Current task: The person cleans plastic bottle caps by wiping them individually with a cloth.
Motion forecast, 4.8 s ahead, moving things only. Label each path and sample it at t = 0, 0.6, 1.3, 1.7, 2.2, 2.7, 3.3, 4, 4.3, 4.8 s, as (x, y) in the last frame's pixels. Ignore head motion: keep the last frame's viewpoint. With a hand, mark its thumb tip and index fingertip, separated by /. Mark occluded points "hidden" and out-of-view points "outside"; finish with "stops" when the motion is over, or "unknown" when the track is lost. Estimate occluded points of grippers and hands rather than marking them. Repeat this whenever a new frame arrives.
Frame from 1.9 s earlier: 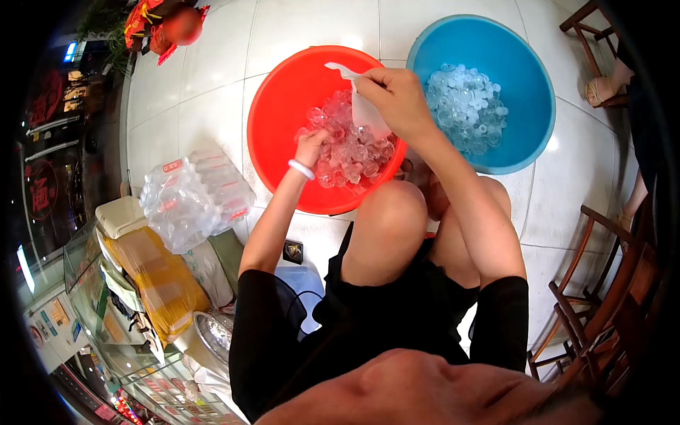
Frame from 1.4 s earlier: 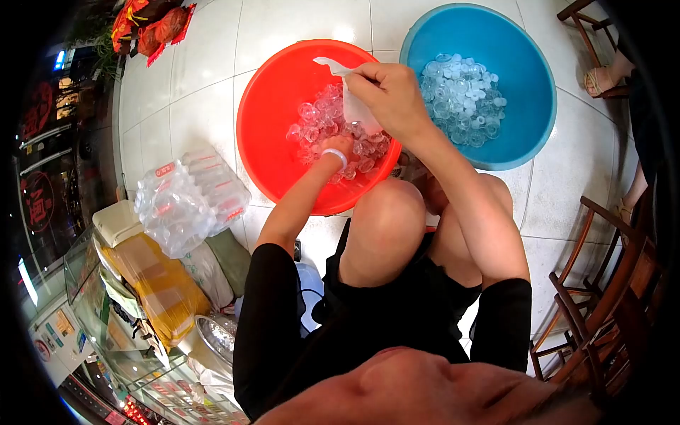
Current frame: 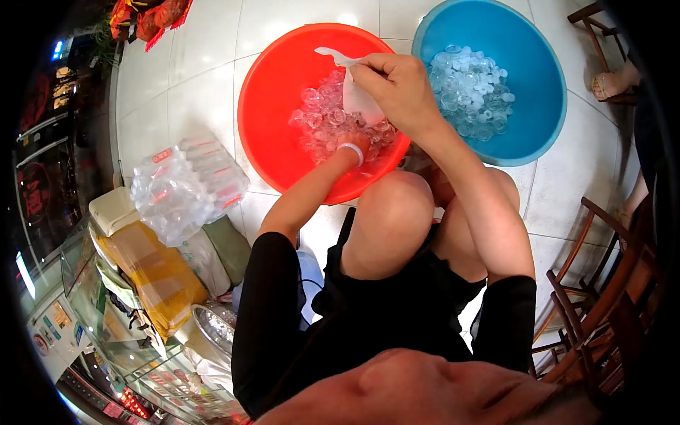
white wiping cloth: (358, 90) (362, 86) (365, 80) (362, 83) (357, 88) (342, 86) (330, 98) stops
translucent plastic bottle cap: hidden hidden (332, 129) (340, 138) (311, 153) (299, 149) (283, 144) (262, 143) (257, 143) (274, 133)
translucent plastic bottle cap: hidden hidden (328, 153) (329, 157) hidden hidden hidden hidden (270, 182) (283, 179)
left hand: (364, 148)/(360, 141) (331, 117)/(323, 115) (308, 127)/(340, 116) (323, 134)/(345, 117) (296, 158)/(321, 143) (315, 155)/(313, 151) (297, 153)/(280, 137) (267, 156)/(254, 137) (246, 145)/(271, 134) (261, 138)/(289, 134)
right hand: (358, 72)/(358, 75) (364, 66)/(361, 70) (372, 58)/(370, 69) unknown

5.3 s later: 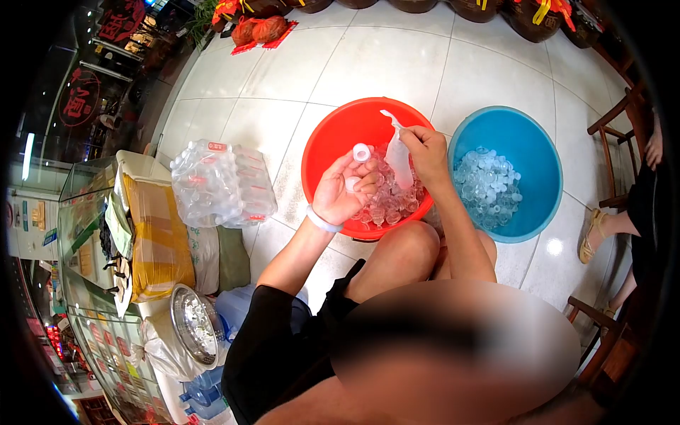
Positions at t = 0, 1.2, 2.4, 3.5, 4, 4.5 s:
white wiping cloth: hidden (398, 150) (388, 132) (388, 131) (391, 135) (393, 132)
translucent plastic bottle cap: (353, 184) (367, 171) hidden hidden hidden hidden
left hand: (350, 155)/(367, 153) (358, 166)/(364, 150) (466, 204)/(454, 206) (340, 185)/(340, 181) (358, 186)/(359, 182) (361, 184)/(361, 181)

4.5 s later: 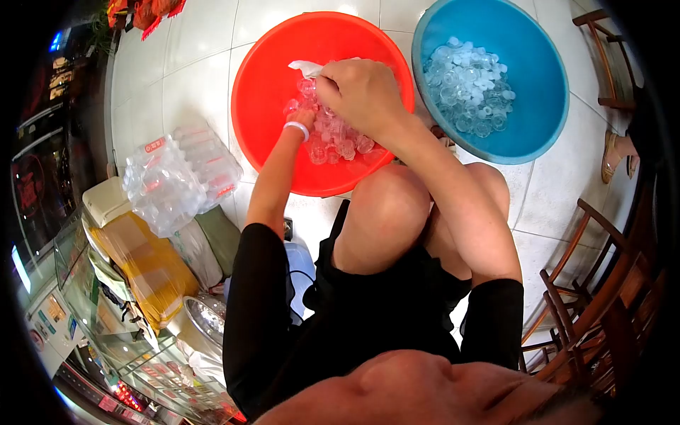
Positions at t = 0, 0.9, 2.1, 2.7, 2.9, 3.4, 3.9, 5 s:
white wiping cloth: (308, 70) (325, 48) (324, 88) (319, 89) (318, 86) (321, 91) (326, 73) (333, 81)
translucent plastic bottle cap: hidden hidden (287, 106) (277, 112) (283, 186) outside (306, 134) hidden
left hand: (310, 120)/(310, 117) (310, 112)/(316, 103) (296, 126)/(283, 94) (289, 125)/(269, 99) (288, 216)/(295, 162) outside (283, 139)/(326, 118) (316, 134)/(311, 127)
right hand: (326, 81)/(331, 83) (340, 62)/(348, 68) (329, 61)/(330, 67) (326, 63)/(325, 69) (327, 63)/(328, 69) (324, 65)/(325, 68) (331, 58)/(333, 68) (328, 59)/(331, 64)

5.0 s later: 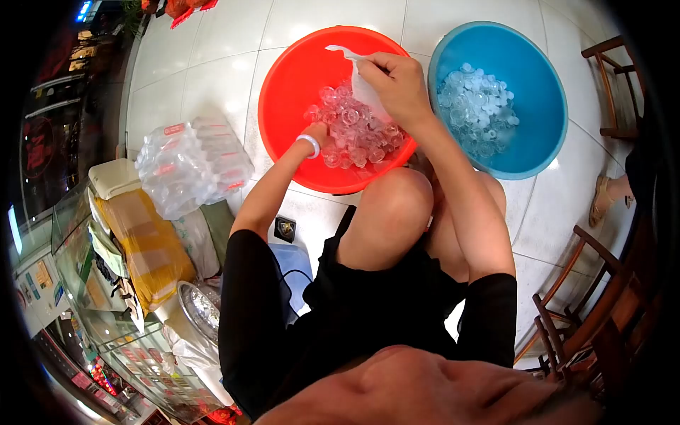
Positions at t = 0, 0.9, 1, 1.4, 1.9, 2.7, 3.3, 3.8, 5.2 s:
white wiping cloth: (363, 85) (363, 84) (365, 84) (367, 81) (358, 49) (391, 69) (373, 75) (380, 73) (420, 54)
translucent plastic bottle cap: hidden hidden hidden hidden hidden (344, 125) hidden hidden (377, 134)
translucent plastic bottle cap: hidden (350, 120) (350, 121) (347, 118) (353, 117) (368, 115) (326, 95) (365, 113) (394, 119)
left hand: (332, 140)/(328, 133) (343, 121)/(355, 118) (345, 116)/(360, 114) (332, 110)/(353, 110) (340, 126)/(346, 124) (370, 129)/(362, 106) (311, 101)/(325, 83) (350, 105)/(369, 111) (379, 102)/(399, 125)
right hand: (362, 66)/(363, 71) (365, 69)/(365, 73) (365, 70)/(365, 73) (368, 66)/(373, 78) (362, 68)/(368, 76) (395, 46)/(389, 52) (381, 50)/(378, 62) (385, 48)/(384, 63) (425, 46)/(415, 44)

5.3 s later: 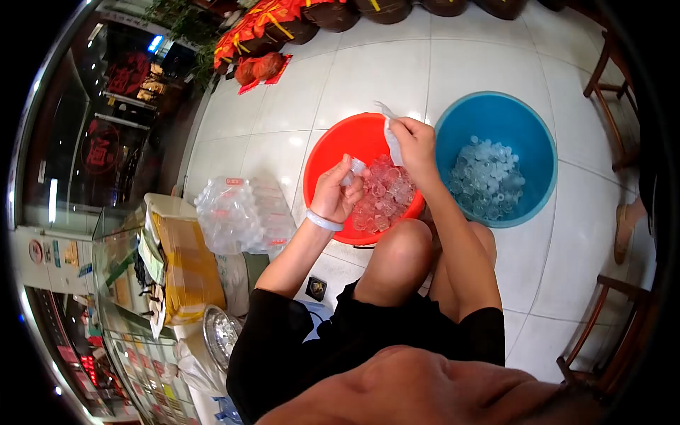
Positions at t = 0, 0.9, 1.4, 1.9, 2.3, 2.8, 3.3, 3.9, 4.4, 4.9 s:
white wiping cloth: (392, 136) (364, 168) (366, 171) (376, 143) (381, 121) (402, 127) (396, 132) (379, 130) stops
translucent plastic bottle cap: (346, 178) (333, 169) (336, 169) (339, 170) hidden hidden hidden hidden hidden hidden
translucent plastic bottle cap: (357, 167) (339, 153) (344, 155) (344, 156) hidden hidden hidden hidden hidden hidden
left hand: (342, 156)/(360, 169) (323, 148)/(344, 156) (333, 153)/(343, 156) (332, 148)/(347, 159) (414, 196)/(419, 189) (471, 189)/(475, 189) (478, 193)/(473, 192) (350, 202)/(350, 199) (378, 204)/(378, 206) (364, 178)/(368, 181)
right hand: (392, 124)/(389, 126) (361, 156)/(360, 160) (363, 157)/(364, 162) (376, 135)/(375, 143) (379, 132)/(382, 139) (383, 135)/(384, 142) (378, 140)/(380, 145) (380, 123)/(377, 126) stops

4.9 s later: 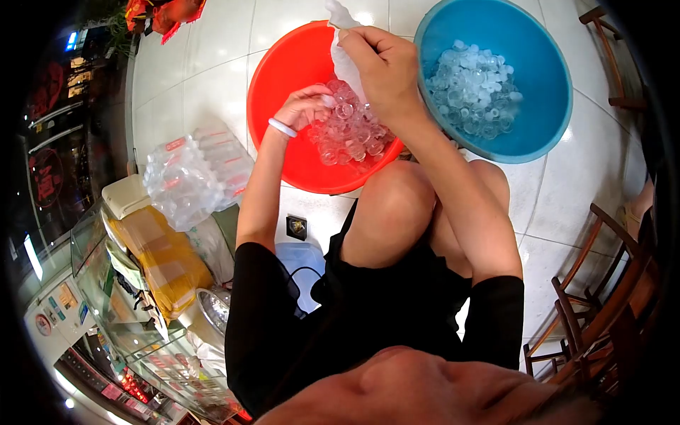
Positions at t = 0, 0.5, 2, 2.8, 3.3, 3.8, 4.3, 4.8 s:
translucent plastic bottle cap: (328, 102) hidden (344, 117) (336, 115) (334, 128) hidden hidden hidden
left hand: (327, 107)/(332, 110) (349, 132)/(347, 125) (331, 110)/(352, 115) (335, 119)/(341, 102) (348, 144)/(338, 116) (317, 119)/(320, 115) (337, 102)/(339, 102) (356, 114)/(356, 110)
right hand: (345, 40)/(341, 44) (352, 31)/(347, 29) (360, 23)/(353, 30) (359, 26)/(350, 34) (360, 27)/(353, 37) (358, 31)/(352, 37) (356, 35)/(352, 38) (352, 35)/(349, 36)

